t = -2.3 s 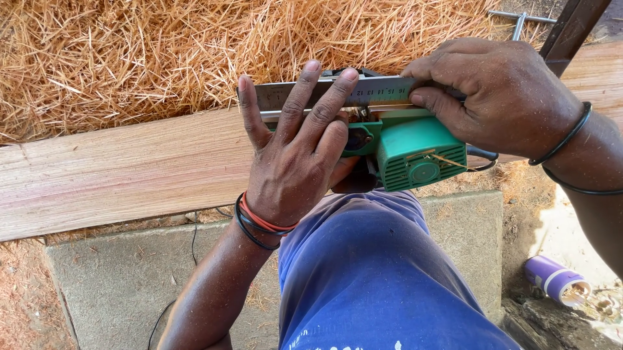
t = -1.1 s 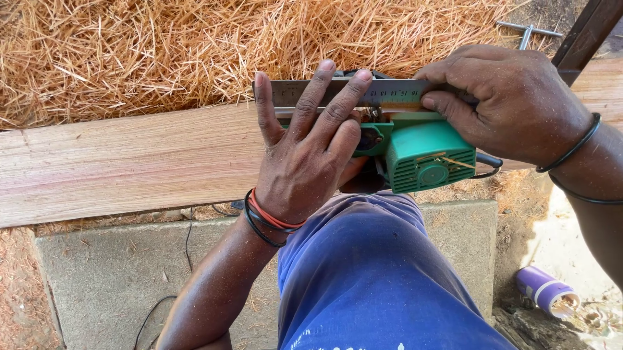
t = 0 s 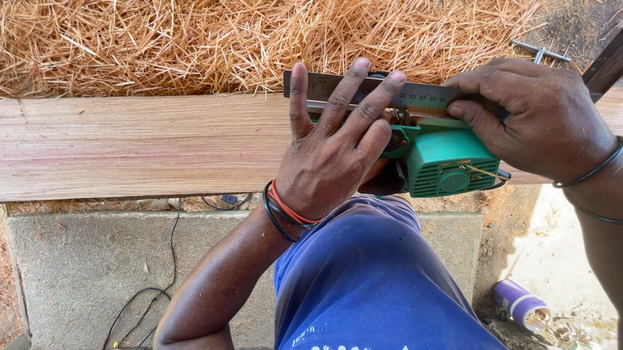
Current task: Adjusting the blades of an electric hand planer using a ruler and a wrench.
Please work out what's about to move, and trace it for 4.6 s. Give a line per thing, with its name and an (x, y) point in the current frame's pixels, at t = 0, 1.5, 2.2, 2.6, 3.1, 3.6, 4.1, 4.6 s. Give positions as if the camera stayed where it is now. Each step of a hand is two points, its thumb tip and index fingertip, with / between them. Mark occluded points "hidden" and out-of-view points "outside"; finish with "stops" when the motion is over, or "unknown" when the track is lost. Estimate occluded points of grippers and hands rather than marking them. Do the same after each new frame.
green electric hand planer: (417, 141) (419, 149) (420, 144) (424, 138) (425, 135) stops
steel try square ruler: (432, 97) (433, 108) (434, 104) (429, 75) (423, 78) stops
left hand: (376, 134)/(368, 140) (382, 139)/(388, 122) (392, 150)/(389, 118) (392, 162)/(385, 118) (398, 158)/(386, 118) stops
right hand: (454, 112)/(453, 88) (455, 122)/(445, 100) (456, 118)/(450, 95) (452, 84)/(448, 64) (443, 87)/(437, 69) stops

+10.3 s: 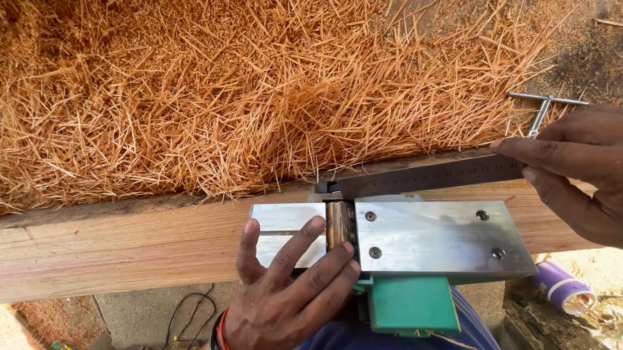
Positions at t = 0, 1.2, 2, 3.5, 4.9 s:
steel try square ruler: (498, 168) (489, 160) (489, 147) (477, 141) (431, 32)
metal T-handle socket wrench: (543, 107) (543, 107) (543, 107) hidden (530, 108)
right hand: (533, 166)/(501, 144) (524, 159)/(493, 141) (522, 142)/(488, 128) (505, 137)/(474, 125) (524, 108)/(547, 90)

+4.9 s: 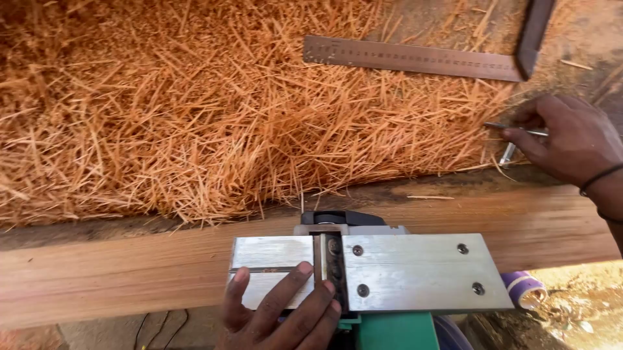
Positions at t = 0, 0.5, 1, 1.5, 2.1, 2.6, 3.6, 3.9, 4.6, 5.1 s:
green electric hand planer: (375, 287) (367, 276) (359, 280) (372, 297) (371, 298) (360, 282) (368, 291) (362, 306) (362, 294) (360, 294)
steel try square ruler: (428, 60) (428, 60) (428, 60) (428, 60) (428, 60) (428, 60) (423, 68) (425, 61) (370, 186) (370, 187)
metal T-handle socket wrench: (514, 139) (493, 131) (336, 207) (334, 204) (334, 207) (332, 210) (436, 146) stops
left hand: (331, 308)/(335, 310) (329, 303)/(325, 302) (323, 287)/(321, 284) (282, 223)/(281, 221) (280, 213)/(279, 212) (323, 301)/(323, 297) (324, 321)/(332, 305) (329, 324)/(333, 307) (327, 314)/(320, 295) (326, 311)/(318, 290)
right hand: (506, 134)/(527, 119) (512, 127)/(512, 126) (360, 229)/(351, 212) (355, 220)/(346, 211) (354, 228)/(347, 215) (349, 229)/(345, 218) (457, 77)/(464, 62) (445, 86)/(453, 67) (413, 215)/(402, 184) (407, 212)/(400, 185)

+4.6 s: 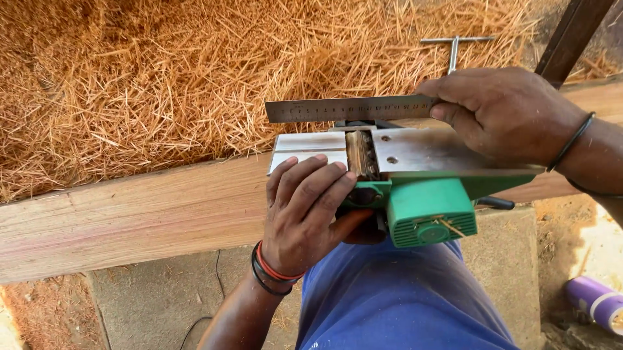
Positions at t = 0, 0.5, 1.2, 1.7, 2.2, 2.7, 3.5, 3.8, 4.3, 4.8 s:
right hand: (436, 116)/(423, 90) (432, 118)/(422, 98) (438, 121)/(429, 102) (440, 123)/(430, 102) (442, 119)/(433, 98) stops

